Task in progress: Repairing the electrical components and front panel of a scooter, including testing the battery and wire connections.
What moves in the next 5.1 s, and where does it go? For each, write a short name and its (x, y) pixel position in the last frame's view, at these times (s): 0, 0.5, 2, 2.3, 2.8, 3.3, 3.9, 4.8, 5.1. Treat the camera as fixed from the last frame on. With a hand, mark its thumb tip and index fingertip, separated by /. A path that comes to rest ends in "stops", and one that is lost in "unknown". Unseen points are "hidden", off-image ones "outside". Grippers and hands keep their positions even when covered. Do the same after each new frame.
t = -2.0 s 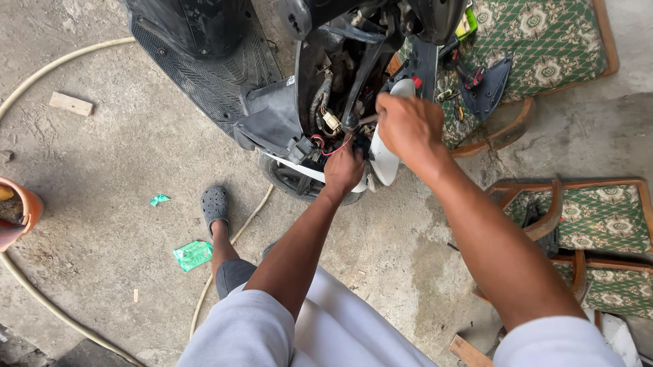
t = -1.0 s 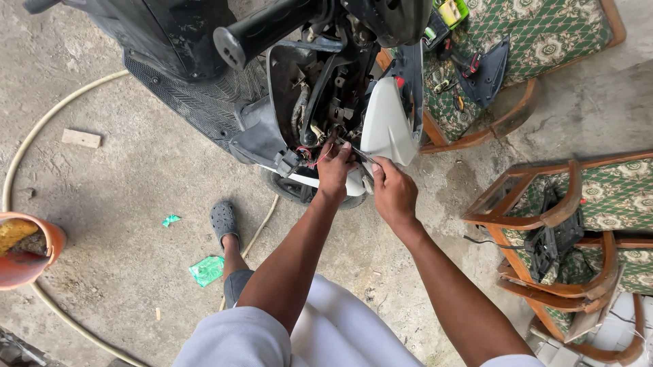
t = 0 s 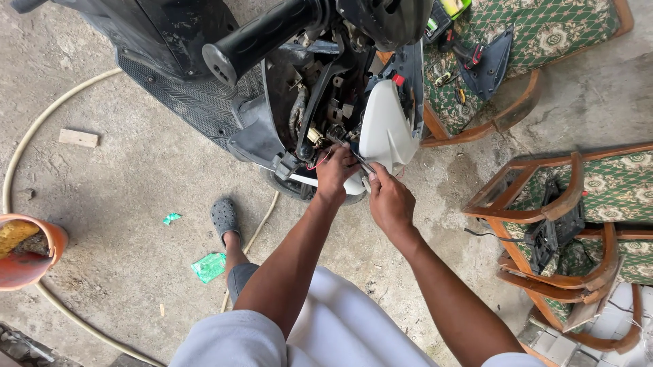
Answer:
metal wrench: (359, 160) (363, 164) (357, 150) (362, 158) (349, 137) (349, 137) (356, 157) (339, 133) (353, 143)
right hand: (372, 173)/(374, 162) (374, 172)/(373, 163) (379, 171)/(382, 163) (375, 173)/(378, 166) (361, 125)/(362, 126) (369, 138)/(363, 136) (375, 169)/(378, 160) (357, 118)/(356, 113) (373, 149)/(386, 151)

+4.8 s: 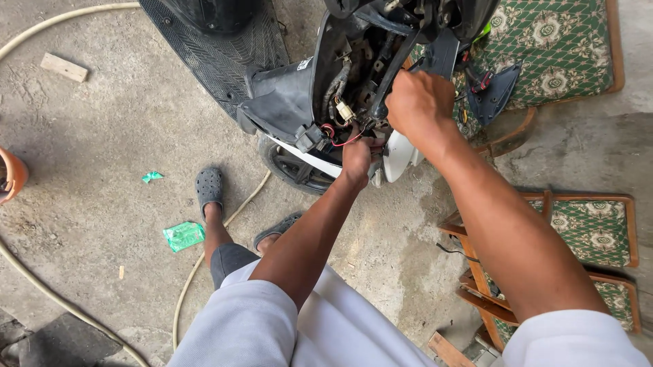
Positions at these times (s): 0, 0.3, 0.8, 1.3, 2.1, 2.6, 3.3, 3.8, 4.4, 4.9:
metal wrench: (381, 119) (390, 133) (387, 141) (385, 143) (390, 125) (383, 140) (385, 140) (380, 143) (383, 117) (385, 137)
left hand: (370, 142)/(360, 121) (372, 143)/(368, 128) (353, 132)/(369, 126) (355, 132)/(375, 132) (358, 139)/(373, 137) (355, 129)/(375, 129) (349, 130)/(363, 126) stops
right hand: (403, 108)/(403, 104) (409, 142)/(419, 147) (404, 160)/(408, 162) (402, 161)/(404, 163) (410, 129)/(416, 139) (401, 161)/(402, 159) (402, 160)/(400, 161) (396, 159)/(397, 159) (400, 112)/(406, 123) (408, 155)/(412, 161)

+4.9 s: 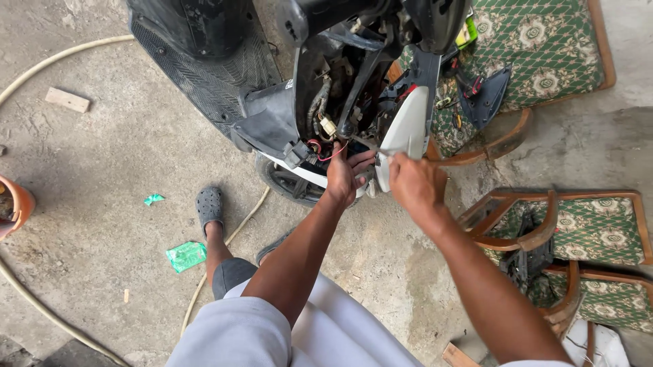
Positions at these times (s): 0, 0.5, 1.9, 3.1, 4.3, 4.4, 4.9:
right hand: (393, 162)/(399, 168) (388, 170)/(388, 172) (384, 177)/(388, 177) (387, 166)/(389, 165) (380, 177)/(381, 181) (381, 179)/(382, 180) (391, 152)/(390, 159)

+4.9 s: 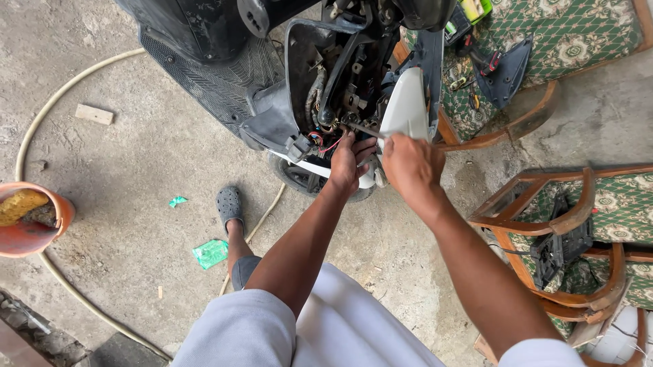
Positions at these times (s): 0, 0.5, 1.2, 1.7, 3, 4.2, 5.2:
right hand: (390, 140)/(392, 147) (396, 136)/(396, 147) (388, 167)/(389, 162) (385, 138)/(386, 138) (391, 158)/(395, 162) (386, 137)/(392, 143) (375, 130)/(382, 136)

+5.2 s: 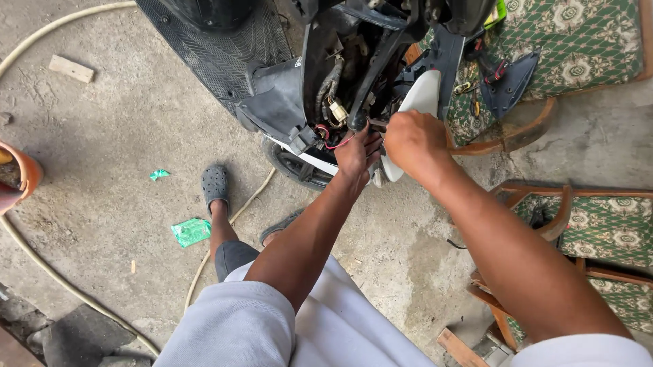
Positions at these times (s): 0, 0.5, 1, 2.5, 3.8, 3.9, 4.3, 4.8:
metal wrench: (379, 123) (376, 125) (376, 139) (380, 135) (376, 117) (376, 119) (376, 121) (379, 131)
left hand: (366, 122)/(369, 126) (362, 127)/(374, 128) (365, 139)/(373, 136) (370, 137)/(381, 134) (358, 120)/(374, 125) (360, 121)/(377, 126) (368, 127)/(374, 120) (358, 129)/(378, 130)
right hand: (391, 129)/(397, 135) (388, 134)/(396, 149) (387, 147)/(395, 162) (386, 144)/(392, 158) (391, 122)/(402, 126) (394, 122)/(404, 123) (387, 121)/(404, 133) (386, 134)/(401, 153)

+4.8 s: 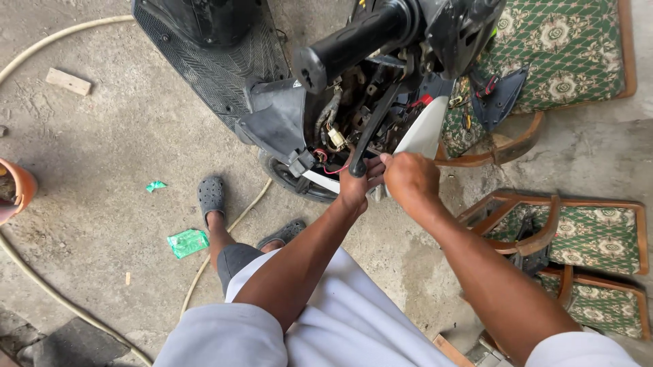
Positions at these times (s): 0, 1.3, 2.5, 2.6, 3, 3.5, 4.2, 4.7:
metal wrench: (374, 151) (362, 144) (373, 155) (374, 156) (371, 152) (370, 163) (369, 159) (367, 154)
left hand: (354, 148)/(372, 148) (360, 147)/(371, 147) (360, 144)/(359, 140) (361, 144)/(358, 141) (357, 146)/(359, 141) (355, 153)/(353, 148) (361, 155)/(367, 148) (356, 149)/(364, 144)
right hand: (381, 155)/(395, 172) (375, 147)/(383, 150) (392, 161)/(394, 159) (393, 163)/(394, 163) (376, 153)/(387, 166) (377, 170)/(385, 184) (381, 172)/(386, 178) (383, 161)/(387, 165)

